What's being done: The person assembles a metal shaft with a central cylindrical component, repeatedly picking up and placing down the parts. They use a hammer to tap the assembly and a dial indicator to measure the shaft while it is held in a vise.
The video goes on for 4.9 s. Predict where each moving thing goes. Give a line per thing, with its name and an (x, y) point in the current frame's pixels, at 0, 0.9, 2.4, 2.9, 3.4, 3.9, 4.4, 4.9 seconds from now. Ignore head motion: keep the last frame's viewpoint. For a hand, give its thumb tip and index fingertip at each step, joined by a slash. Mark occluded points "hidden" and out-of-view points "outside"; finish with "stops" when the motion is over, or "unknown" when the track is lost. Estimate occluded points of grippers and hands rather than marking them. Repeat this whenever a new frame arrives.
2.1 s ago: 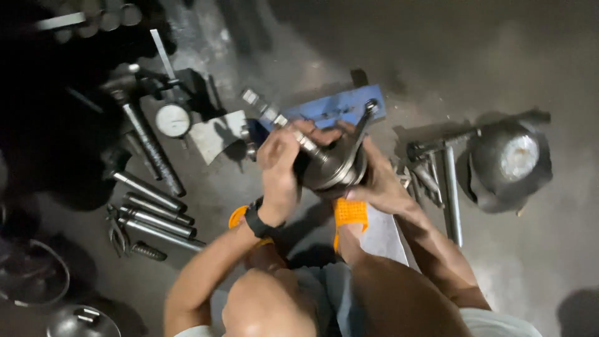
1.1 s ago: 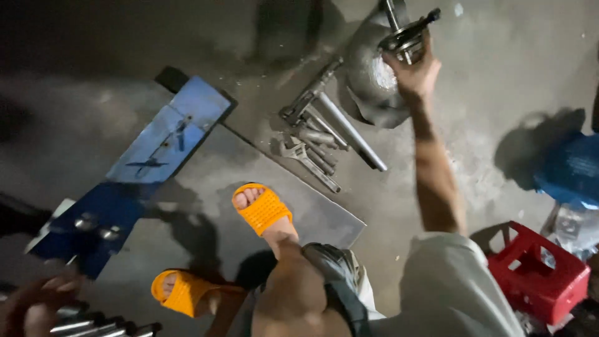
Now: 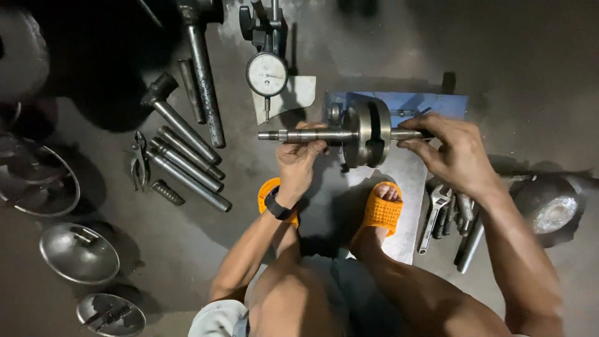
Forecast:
left hand: (325, 141)/(323, 129) (324, 169)/(324, 153) (328, 179)/(330, 171) (326, 177)/(330, 170) stops
right hand: (406, 146)/(406, 127) (410, 123)/(412, 131) (407, 139)/(405, 106) (410, 137)/(410, 130) (412, 137)/(405, 115) (407, 142)/(410, 125) (409, 137)/(410, 130) (425, 126)/(420, 128)

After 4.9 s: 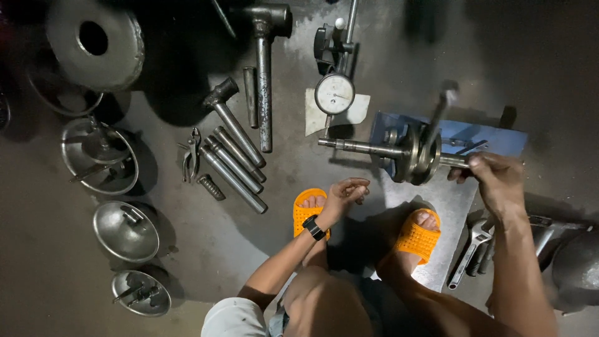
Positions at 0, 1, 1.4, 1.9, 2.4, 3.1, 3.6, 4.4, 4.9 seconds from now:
left hand: (363, 191)/(367, 184) (324, 68)/(323, 23) (329, 66)/(323, 25) (331, 66)/(322, 26) (331, 64)/(323, 25) (325, 70)/(321, 25) (341, 176)/(340, 170) (348, 204)/(343, 201) (349, 204)/(350, 199)
right hand: (480, 159)/(473, 160) (483, 156)/(463, 152) (505, 166)/(495, 159) (482, 158)/(475, 161) (467, 162)/(467, 164) (477, 162)/(492, 163) (462, 171)/(467, 153) (462, 168)/(461, 158) (476, 166)/(464, 149)

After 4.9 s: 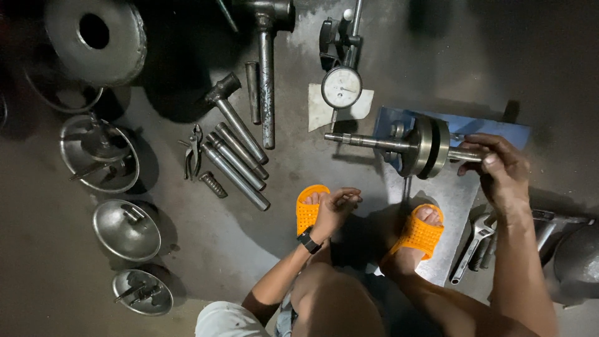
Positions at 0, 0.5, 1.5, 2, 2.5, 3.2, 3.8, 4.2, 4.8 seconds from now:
steel crankshaft with connecting rod: (425, 147) (425, 148) (419, 147) (451, 166) (532, 205) (433, 159) (424, 149) (416, 153) (415, 157)
dial indicator on magnetic stand: (343, 72) (343, 72) (343, 72) (343, 72) (343, 72) (343, 72) (343, 72) (337, 75) (363, 77)
left hand: (353, 199)/(354, 194) (350, 199)/(350, 198) (371, 146)/(369, 131) (308, 170)/(311, 165) (475, 115)/(544, 135) (388, 163)/(389, 158) (365, 154)/(365, 133) (346, 84)/(315, 35) (360, 56)/(353, 17)
right hand: (483, 159)/(470, 143) (472, 158)/(466, 158) (448, 177)/(477, 123) (435, 194)/(451, 185) outside (474, 176)/(475, 158) (471, 168)/(477, 137) (500, 153)/(490, 171) (492, 158)/(491, 156)

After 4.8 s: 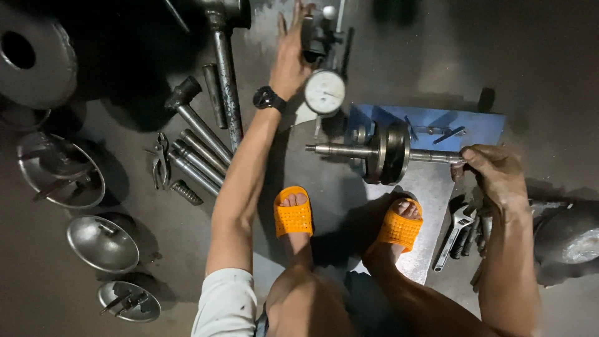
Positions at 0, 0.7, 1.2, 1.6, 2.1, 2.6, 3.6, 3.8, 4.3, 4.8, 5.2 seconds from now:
dial indicator on magnetic stand: (325, 75) (350, 80) stops
left hand: (325, 49)/(311, 8) (331, 64)/(323, 13) (329, 66)/(325, 12) (331, 65)/(323, 14) (330, 66)/(324, 14) (333, 65)/(324, 14) (334, 66)/(325, 14) (329, 66)/(324, 14) stops
right hand: (463, 153)/(464, 150) (464, 168)/(459, 158) (476, 151)/(460, 161) (462, 168)/(461, 159) (462, 166)/(460, 159) (463, 162)/(460, 159) (478, 160)/(463, 152) (476, 159)/(461, 162) (458, 171)/(461, 156) (484, 159)/(464, 156) (465, 165)/(461, 161)

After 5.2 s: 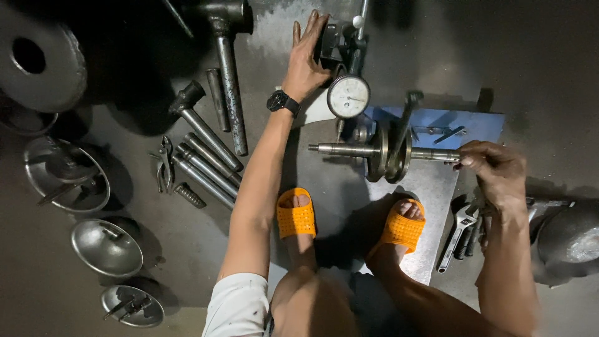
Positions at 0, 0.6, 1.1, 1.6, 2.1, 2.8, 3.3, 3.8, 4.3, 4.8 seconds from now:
steel crankshaft with connecting rod: (388, 151) (387, 150) (385, 149) (385, 145) (443, 222) (390, 224) (140, 227) (170, 214) (171, 227) (128, 231)
small steel hammer: (204, 124) (204, 124) (204, 124) (204, 124) (204, 124) (204, 124) (204, 124) (204, 124) (210, 122) (219, 117)
left hand: (328, 69)/(324, 16) (326, 154)/(324, 143) (332, 187)/(334, 179) (342, 155)/(339, 159) (439, 246)/(417, 237) outside/(299, 304) (106, 227)/(123, 234) (174, 235)/(176, 216) (142, 239)/(147, 223) (96, 249)/(100, 209)
right hand: (465, 160)/(460, 157) (520, 152)/(492, 142) (468, 149)/(461, 154) (453, 131)/(447, 109) (506, 189)/(467, 156) (520, 205)/(457, 97) (149, 218)/(148, 194) (136, 226)/(143, 208) (189, 135)/(203, 125) (186, 134)/(199, 121)

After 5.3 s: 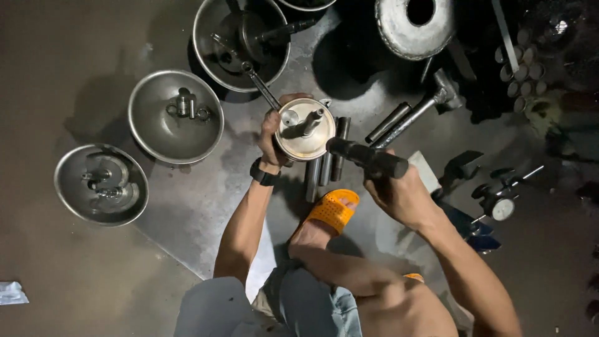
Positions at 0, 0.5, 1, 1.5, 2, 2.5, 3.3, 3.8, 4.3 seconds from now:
steel crankshaft with connecting rod: (305, 130) (305, 121) (304, 144) (504, 216) (543, 289) (492, 261) (460, 245) (447, 242) (463, 246)
small steel hammer: (372, 165) (391, 165) (368, 121) (356, 119) stops
left hand: (274, 105)/(293, 93) (283, 107)/(303, 92) (268, 128)/(289, 118) (529, 178)/(571, 188) (520, 275)/(523, 259) (469, 243)/(463, 244) (432, 238)/(430, 233) (410, 248)/(409, 244) (410, 247)/(408, 245)
right hand: (369, 180)/(375, 176) (380, 180)/(391, 170) (368, 142)/(379, 114) (505, 245)/(507, 231) (544, 304)/(550, 299) (498, 277)/(510, 272) (508, 283)/(491, 276) (487, 282)/(480, 276) (495, 287)/(498, 274)

